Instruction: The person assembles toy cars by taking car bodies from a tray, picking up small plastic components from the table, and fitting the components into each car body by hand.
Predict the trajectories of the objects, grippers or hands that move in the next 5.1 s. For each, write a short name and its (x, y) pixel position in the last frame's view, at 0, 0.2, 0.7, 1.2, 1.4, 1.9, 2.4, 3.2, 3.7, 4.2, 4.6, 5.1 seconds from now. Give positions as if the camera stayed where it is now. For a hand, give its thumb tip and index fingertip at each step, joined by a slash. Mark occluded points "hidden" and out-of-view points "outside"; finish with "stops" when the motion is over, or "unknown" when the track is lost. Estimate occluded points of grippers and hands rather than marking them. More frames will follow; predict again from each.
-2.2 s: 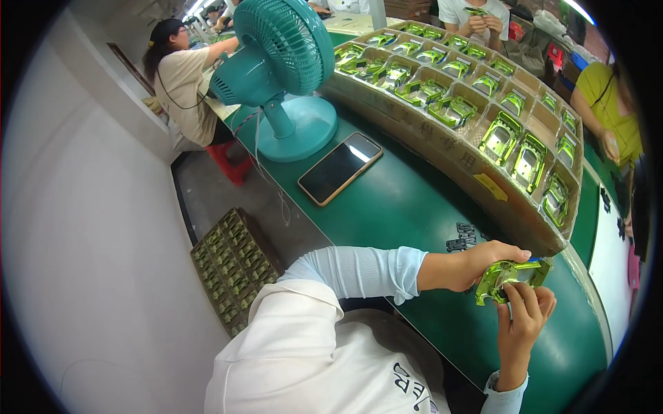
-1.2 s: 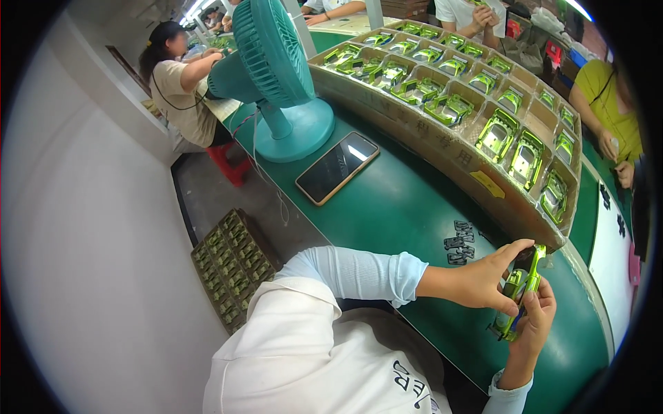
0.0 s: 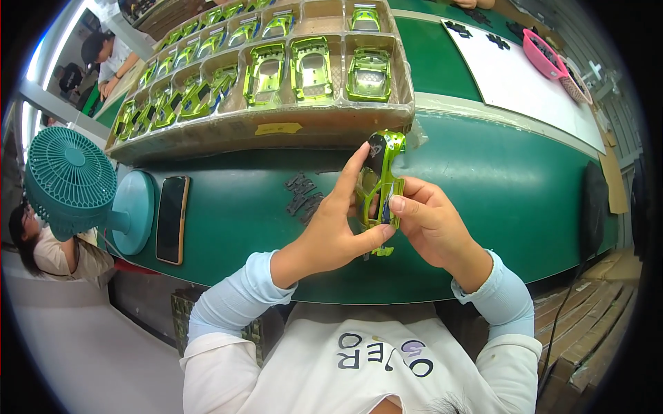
green toy car body: (381, 191) (377, 192) (368, 230) (367, 236) (367, 229) (365, 230) (371, 221) (389, 192) (390, 184) (392, 187) (401, 203) (414, 231)
left hand: (389, 230)/(365, 144) (385, 232)/(357, 142) (378, 248)/(391, 201) (380, 245)/(393, 209) (378, 248)/(392, 202) (374, 249)/(391, 200) (378, 247)/(392, 194) (403, 236)/(393, 171) (408, 229)/(383, 168) (411, 230)/(380, 150) (405, 219)/(386, 152) (386, 224)/(386, 213)
right hand: (394, 198)/(372, 190) (403, 195)/(374, 191) (387, 246)/(374, 236) (393, 242)/(373, 235) (392, 242)/(374, 235) (394, 253)/(386, 236) (399, 251)/(383, 235) (393, 223)/(395, 216) (400, 211)/(401, 210) (404, 193)/(391, 193) (417, 182)/(406, 191) (408, 252)/(398, 215)

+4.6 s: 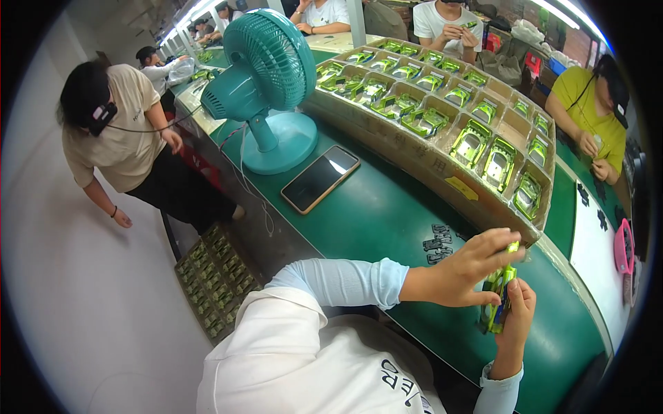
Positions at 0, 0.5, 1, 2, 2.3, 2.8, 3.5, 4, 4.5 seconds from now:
green toy car body: (500, 288) (494, 311) (482, 316) (485, 317) (487, 325) (484, 331) (500, 318) (488, 313) (487, 319)
left hand: (496, 299)/(521, 249) (481, 296)/(488, 289) (473, 301)/(479, 290) (497, 294)/(493, 289) (496, 301)/(489, 296) (495, 308)/(486, 300) (503, 290)/(504, 278) (500, 290)/(500, 282) (500, 291)/(499, 285)
right hand: (515, 281)/(503, 283) (484, 322)/(488, 296) (478, 318)/(476, 296) (509, 287)/(510, 282) (505, 296)/(509, 291) (500, 298)/(509, 304) (513, 279)/(507, 270) (518, 277)/(513, 278) (527, 285)/(530, 268)

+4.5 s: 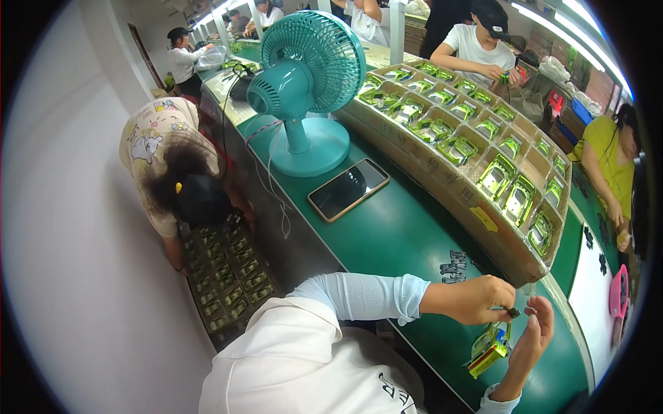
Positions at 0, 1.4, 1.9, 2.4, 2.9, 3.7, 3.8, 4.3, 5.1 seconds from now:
green toy car body: (490, 344) (496, 331) (505, 290) (505, 279) (499, 280) (494, 247) (491, 247) (502, 272) (493, 260)
left hand: (506, 319)/(505, 313) (517, 302)/(512, 319) (514, 273)/(519, 279) (513, 265)/(517, 265) (502, 265)/(510, 266) (492, 222)/(502, 224) (491, 223)/(500, 226) (509, 267)/(513, 249) (497, 260)/(494, 227)
right hand: (529, 316)/(533, 301) (516, 328)/(522, 324) (491, 314)/(502, 293) (470, 323)/(486, 294) (491, 314)/(500, 296) (480, 302)/(487, 300) (485, 300)/(492, 297) (539, 290)/(537, 282) (503, 344)/(503, 331)

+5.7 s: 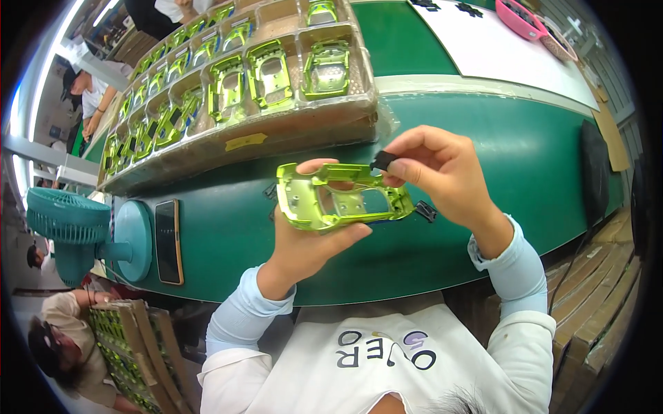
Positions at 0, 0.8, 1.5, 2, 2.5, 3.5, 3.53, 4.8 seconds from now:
green toy car body: (344, 195) (355, 198) (385, 196) (349, 213) (345, 212) (342, 191) (346, 195) (352, 237)
small black plastic part: (383, 160) (362, 180) (357, 187) (354, 192) (353, 195) hidden hidden hidden
left hand: (367, 230)/(332, 162) (385, 232)/(355, 165) (396, 236)/(372, 172) (377, 253)/(350, 186) (368, 254)/(353, 180) (345, 211)/(355, 181) (347, 212)/(358, 182) (321, 194)/(312, 191)
right hand: (395, 167)/(386, 155) (374, 188)/(373, 180) (389, 178)/(397, 171) (359, 199)/(380, 191) (356, 209)/(376, 205) (373, 185)/(376, 160) (376, 185)/(378, 161) (366, 178)/(349, 161)

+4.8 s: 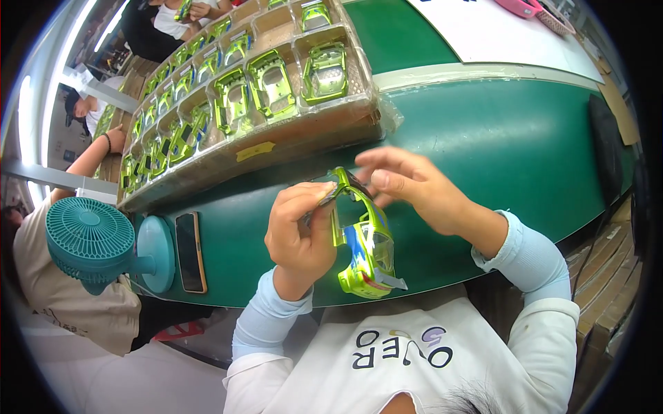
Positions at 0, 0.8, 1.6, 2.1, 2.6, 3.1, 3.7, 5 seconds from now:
green toy car body: (363, 236) (370, 209) (359, 208) (361, 205) (370, 214) (380, 187) (308, 80) hidden
left hand: (329, 196)/(319, 193) (336, 197)/(331, 184) (325, 189)/(323, 182) (328, 189)/(324, 185) (311, 206)/(381, 208) (372, 202)/(371, 180) (280, 126)/(289, 100) outside
right hand: (372, 177)/(357, 161) (382, 190)/(373, 137) (403, 157)/(373, 141) (389, 196)/(367, 199) (409, 221)/(373, 216) (396, 184)/(367, 152) (398, 164)/(387, 138) (355, 207)/(356, 201)

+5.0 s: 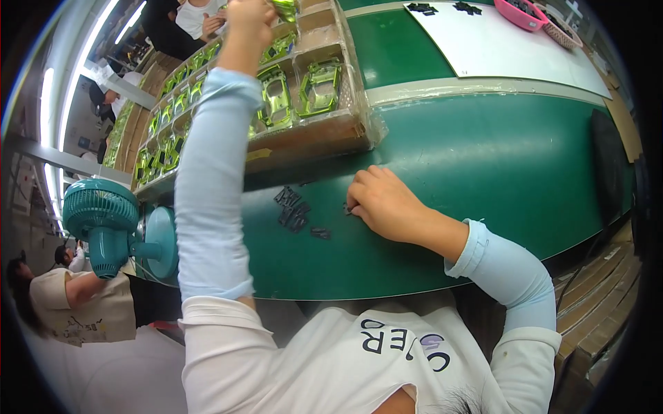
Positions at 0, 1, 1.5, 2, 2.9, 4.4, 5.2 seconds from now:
green toy car body: (283, 9) (365, 218) (365, 202) (373, 208) (360, 183) (380, 263) (352, 251)
small black plastic part: (348, 209) (371, 196) (378, 216) hidden hidden hidden hidden
left hand: outside (352, 186)/(393, 203) (354, 193)/(379, 179) (365, 206)/(380, 185) (353, 217)/(340, 155) (360, 225)/(369, 207) (356, 202)/(368, 194)
right hand: (356, 209)/(357, 204) (389, 194)/(384, 188) (385, 202)/(382, 199) (378, 210)/(384, 207) (376, 203)/(377, 191) (372, 219)/(372, 209) (375, 198)/(369, 178)

